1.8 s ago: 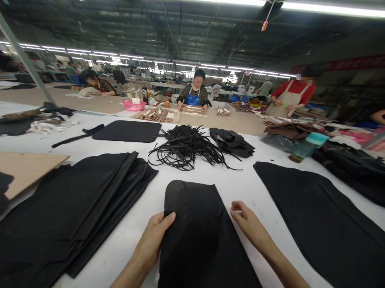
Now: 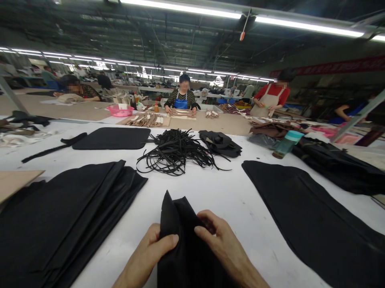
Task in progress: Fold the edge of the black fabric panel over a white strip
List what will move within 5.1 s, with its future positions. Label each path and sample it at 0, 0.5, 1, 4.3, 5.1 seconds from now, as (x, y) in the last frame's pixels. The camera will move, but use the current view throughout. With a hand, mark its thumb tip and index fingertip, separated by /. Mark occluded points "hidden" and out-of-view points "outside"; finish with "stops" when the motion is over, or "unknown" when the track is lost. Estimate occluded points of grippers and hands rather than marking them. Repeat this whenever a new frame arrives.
black fabric panel with slit: (188, 244) (186, 236) (189, 243) hidden (189, 258)
left hand: (176, 234)/(175, 242) (165, 214)/(160, 240) (124, 220)/(129, 233) unknown
right hand: (198, 225)/(197, 223) (208, 207)/(219, 221) (248, 206)/(250, 217) unknown

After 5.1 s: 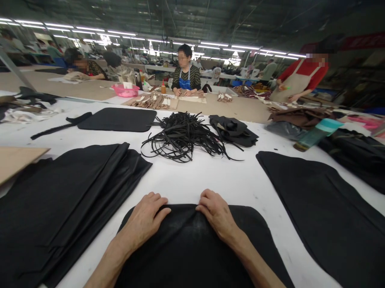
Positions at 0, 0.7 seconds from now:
black fabric panel with slit: (194, 252) (190, 262)
left hand: (169, 207)/(169, 209) (160, 216)/(157, 217)

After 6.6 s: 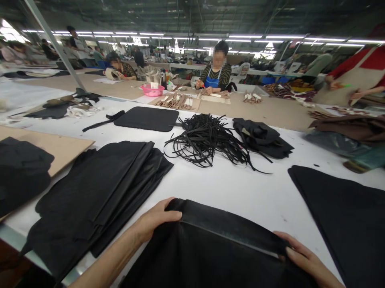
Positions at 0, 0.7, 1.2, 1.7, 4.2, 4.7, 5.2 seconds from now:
black fabric panel with slit: (211, 256) (216, 236) (218, 232) (219, 229) (218, 266) stops
thin black strip: hidden hidden hidden (223, 182) (221, 248) (216, 243) (217, 242)
left hand: (181, 212)/(183, 208) (155, 229)/(174, 218) (190, 165)/(191, 164) (207, 189)/(210, 193) (181, 231)/(171, 242) unknown

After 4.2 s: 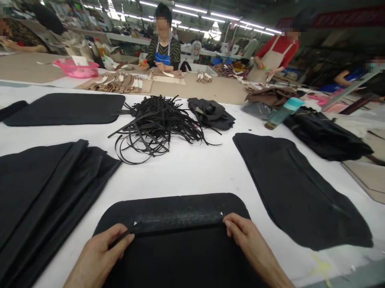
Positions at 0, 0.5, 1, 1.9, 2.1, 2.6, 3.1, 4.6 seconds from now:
thin black strip: hidden hidden hidden outside outside outside (112, 249) (130, 264)
right hand: (227, 221)/(230, 235) (228, 216)/(230, 228) (226, 215)/(231, 227) (223, 217)/(230, 229) (223, 219)/(228, 229) (224, 216)/(231, 226) (198, 238)/(184, 229) (184, 240)/(186, 255)

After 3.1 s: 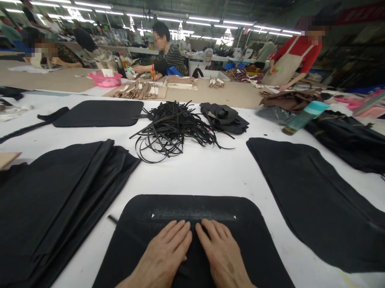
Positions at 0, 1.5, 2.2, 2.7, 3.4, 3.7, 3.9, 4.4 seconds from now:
thin black strip: (135, 234) (150, 250) (200, 202) (198, 206) (196, 212) stops
left hand: (177, 248)/(192, 235) (173, 248)/(174, 250) (150, 207)/(151, 215) (159, 200)/(165, 202) (153, 209)/(150, 216) (148, 208)/(149, 215) stops
right hand: (211, 236)/(198, 226) (198, 235)/(200, 250) (234, 214)/(235, 225) (234, 217)/(233, 218) (232, 211)/(235, 221) stops

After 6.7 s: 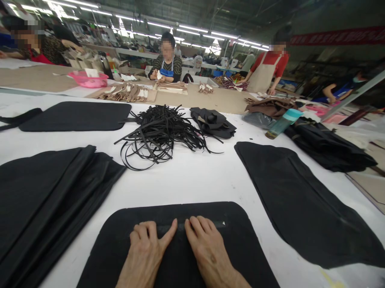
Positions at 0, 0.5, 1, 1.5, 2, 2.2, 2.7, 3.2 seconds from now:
black fabric panel with slit: (177, 252) (177, 252) (177, 252) (177, 252) (177, 256) (177, 253) (179, 260) (179, 261)
left hand: (148, 239)/(177, 219) (151, 239)/(163, 222) (163, 240)/(183, 221) (118, 248)/(143, 229) (177, 278)/(189, 259) (173, 279)/(185, 255) (168, 262)/(185, 249) (201, 233)/(211, 234)
right hand: (195, 233)/(185, 222) (192, 236)/(179, 219) (217, 233)/(205, 219) (238, 232)/(226, 222) (191, 212)/(187, 206) (187, 210)/(188, 212) (193, 201)/(195, 206) (194, 202)/(197, 208)

